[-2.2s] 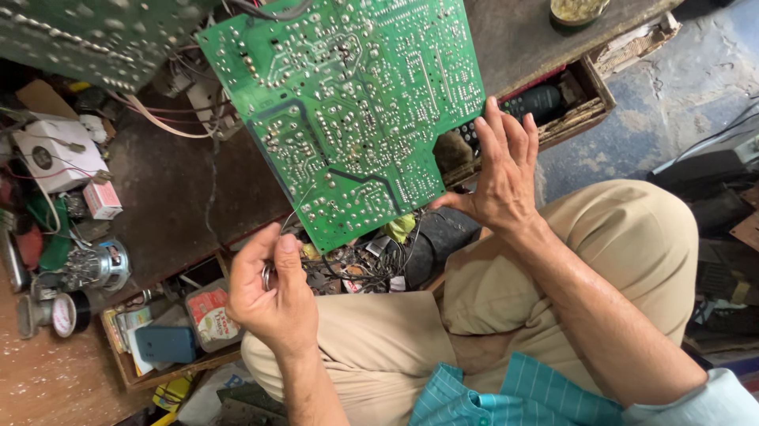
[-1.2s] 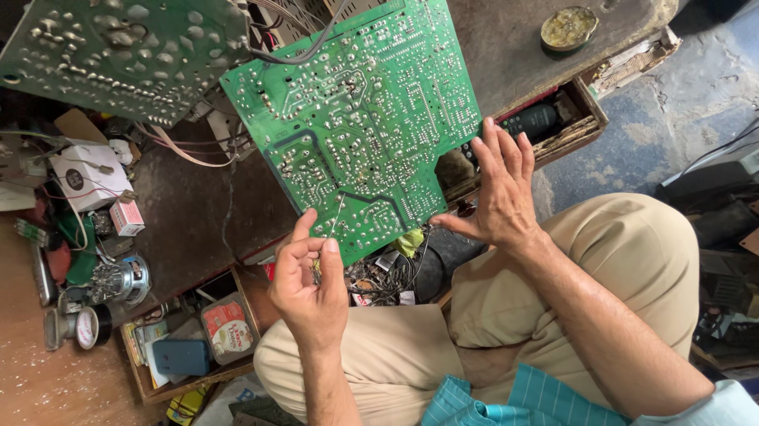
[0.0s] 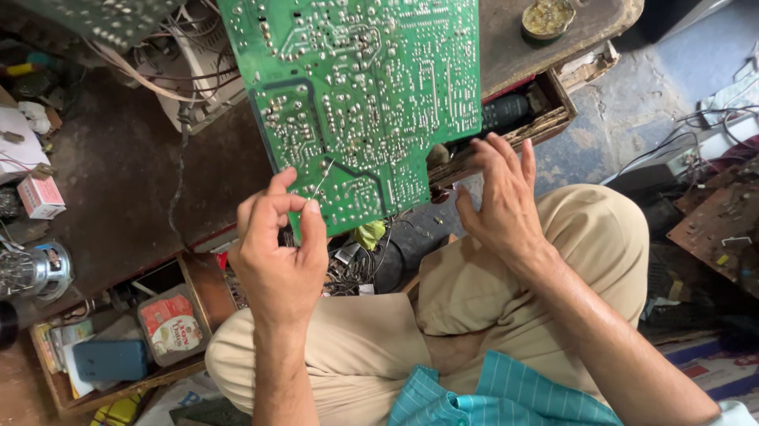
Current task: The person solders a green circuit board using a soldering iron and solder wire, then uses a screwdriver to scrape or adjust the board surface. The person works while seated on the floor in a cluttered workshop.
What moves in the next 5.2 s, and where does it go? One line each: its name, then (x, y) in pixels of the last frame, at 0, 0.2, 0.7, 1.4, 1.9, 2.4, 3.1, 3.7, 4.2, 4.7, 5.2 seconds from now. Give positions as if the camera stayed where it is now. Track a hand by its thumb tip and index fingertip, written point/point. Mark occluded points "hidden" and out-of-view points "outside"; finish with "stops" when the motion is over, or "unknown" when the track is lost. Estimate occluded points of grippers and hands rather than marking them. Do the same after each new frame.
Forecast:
large green circuit board: (353, 83) (344, 73) (353, 78) (358, 85) (356, 91) (364, 87) (360, 86) (360, 102) (356, 110) stops
coil of solder wire: (304, 213) (288, 174) (300, 171) (307, 170) (309, 172) (318, 169) (321, 182) (330, 203) (327, 212) stops
yellow-handled screwdriver: hidden hidden hidden hidden hidden hidden (440, 216) (462, 130) (427, 189) (432, 183) (424, 194)
wooden tool drawer: (451, 156) (444, 158) (455, 182) stops
small bristle brush: (438, 156) (438, 156) (438, 156) (432, 213) (451, 161) (439, 170) stops
left hand: (310, 202)/(301, 202) (288, 177)/(280, 179) (299, 176)/(290, 179) (304, 175)/(294, 178) (306, 177)/(297, 180) (318, 174)/(307, 173) (322, 189)/(313, 188) (329, 209)/(322, 212) (328, 218)/(321, 220) (331, 220)/(324, 223) (331, 224)/(323, 225)
right hand: (462, 191)/(467, 160) (451, 209)/(450, 197) (487, 257)/(486, 243) (460, 218)/(448, 191) (452, 167)/(469, 152) (449, 228)/(442, 221) (458, 226)/(447, 210) (455, 135)/(472, 111) (421, 191)/(442, 175) (421, 192)/(441, 176) (417, 197)/(437, 181)

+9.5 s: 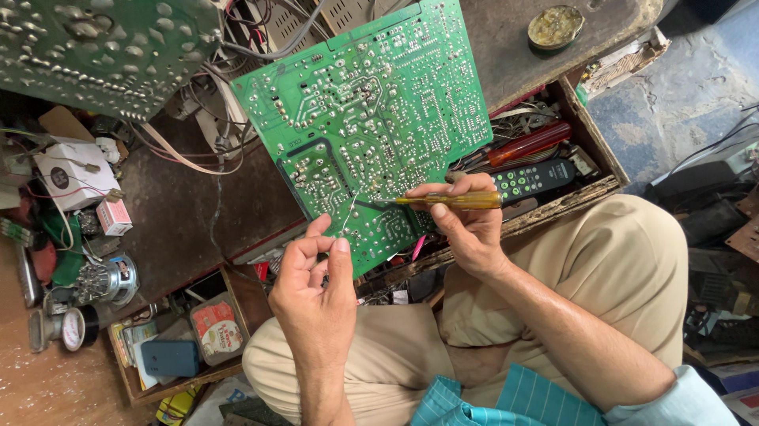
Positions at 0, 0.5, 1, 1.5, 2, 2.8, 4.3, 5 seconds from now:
yellow-handled screwdriver: (439, 201) (438, 207) (445, 205) (444, 199) (436, 209) (435, 210) (435, 212) (436, 226)
right hand: (439, 208)/(453, 190) (434, 217)/(451, 200) (438, 213)/(445, 202) (423, 206)/(447, 189) (412, 211)/(431, 198) (412, 213)/(431, 202) (411, 212)/(430, 202) (405, 220)/(427, 213)

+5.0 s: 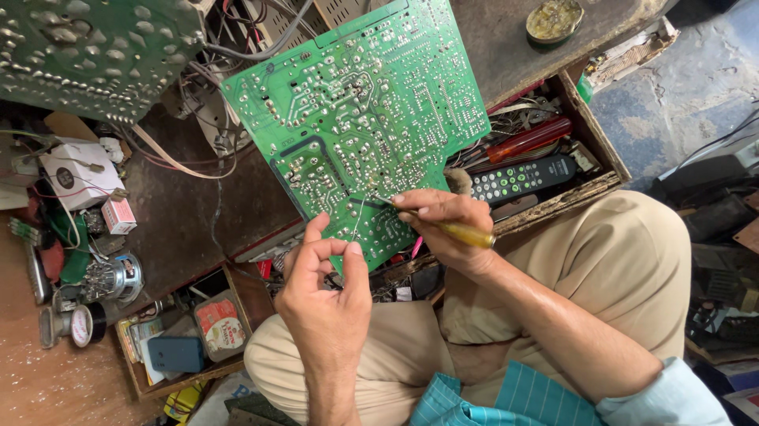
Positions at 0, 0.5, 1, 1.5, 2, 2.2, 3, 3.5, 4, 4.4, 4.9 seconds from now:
coil of solder wire: (353, 239) (350, 239) (356, 241) (350, 240) (351, 239) (348, 239) (347, 241) (344, 249) stops
yellow-handled screwdriver: (436, 222) (438, 221) (435, 231) (435, 225) (431, 225) (429, 216) (506, 149) (472, 162) (464, 168) (478, 158) (475, 174)
left hand: (354, 248)/(345, 248) (351, 247)/(343, 247) (356, 252)/(346, 251) (351, 247)/(343, 250) (352, 247)/(344, 249) (349, 246)/(341, 248) (346, 249)/(341, 252) (345, 259)/(339, 259) stops
right hand: (406, 217)/(428, 209) (408, 216)/(433, 208) (404, 220)/(428, 216) (406, 218)/(428, 210) (399, 216)/(422, 209) (399, 215)/(423, 205) (496, 144)/(512, 133) (456, 166)/(473, 154) (454, 170)/(471, 158) (470, 159)/(489, 149) (469, 174)/(483, 162)

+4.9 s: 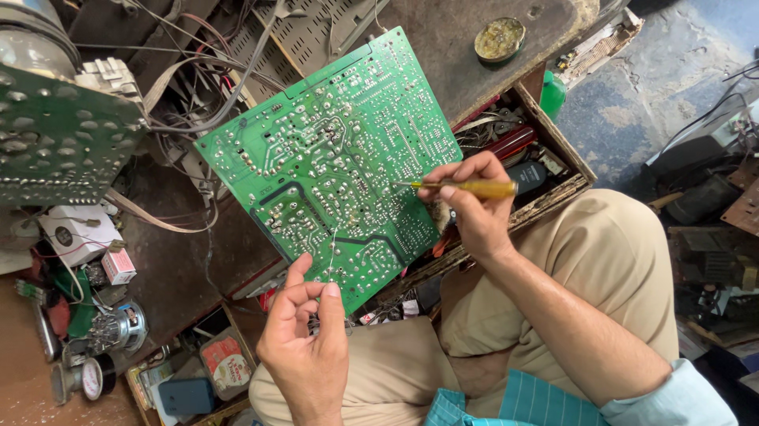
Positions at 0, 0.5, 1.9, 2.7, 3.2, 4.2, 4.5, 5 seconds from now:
coil of solder wire: (330, 279) (321, 278) (319, 268) (323, 269) (324, 269) (324, 270) (318, 270) (318, 271)
left hand: (331, 288)/(325, 288) (325, 286)/(318, 285) (324, 270)/(319, 272) stops
right hand: (449, 188)/(461, 174) (452, 191)/(461, 179) (440, 187)/(457, 169) stops

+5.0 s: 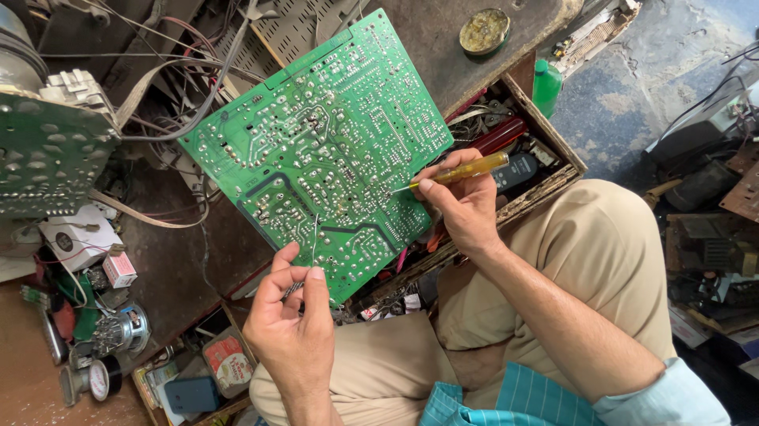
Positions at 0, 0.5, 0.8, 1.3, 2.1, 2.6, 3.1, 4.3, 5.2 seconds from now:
large green circuit board: (324, 151) (321, 153) (320, 153) (321, 151) (318, 158) (318, 158) (316, 157) (318, 166) (324, 165)
coil of solder wire: (311, 270) (312, 271) (309, 271) (310, 270) (306, 273) (306, 273) (306, 271) (310, 278) (323, 281)
yellow-handled screwdriver: (451, 175) (448, 178) (446, 174) (447, 175) (445, 184) (426, 213) (433, 206) (476, 154) (405, 141)
left hand: (316, 270)/(311, 274) (317, 273)/(312, 275) (315, 272)/(310, 274) (315, 272)/(310, 274) (311, 276)/(307, 277) (312, 275)/(308, 277) (311, 276)/(306, 278) (314, 286)/(308, 286) (326, 288)/(319, 288)
right hand: (428, 183)/(446, 167) (422, 189)/(438, 171) (423, 183)/(440, 165) (424, 185)/(440, 167) (418, 190)/(437, 172) (401, 210)/(421, 195) (407, 209)/(429, 190) (454, 157)/(476, 143) (401, 149)/(402, 127)

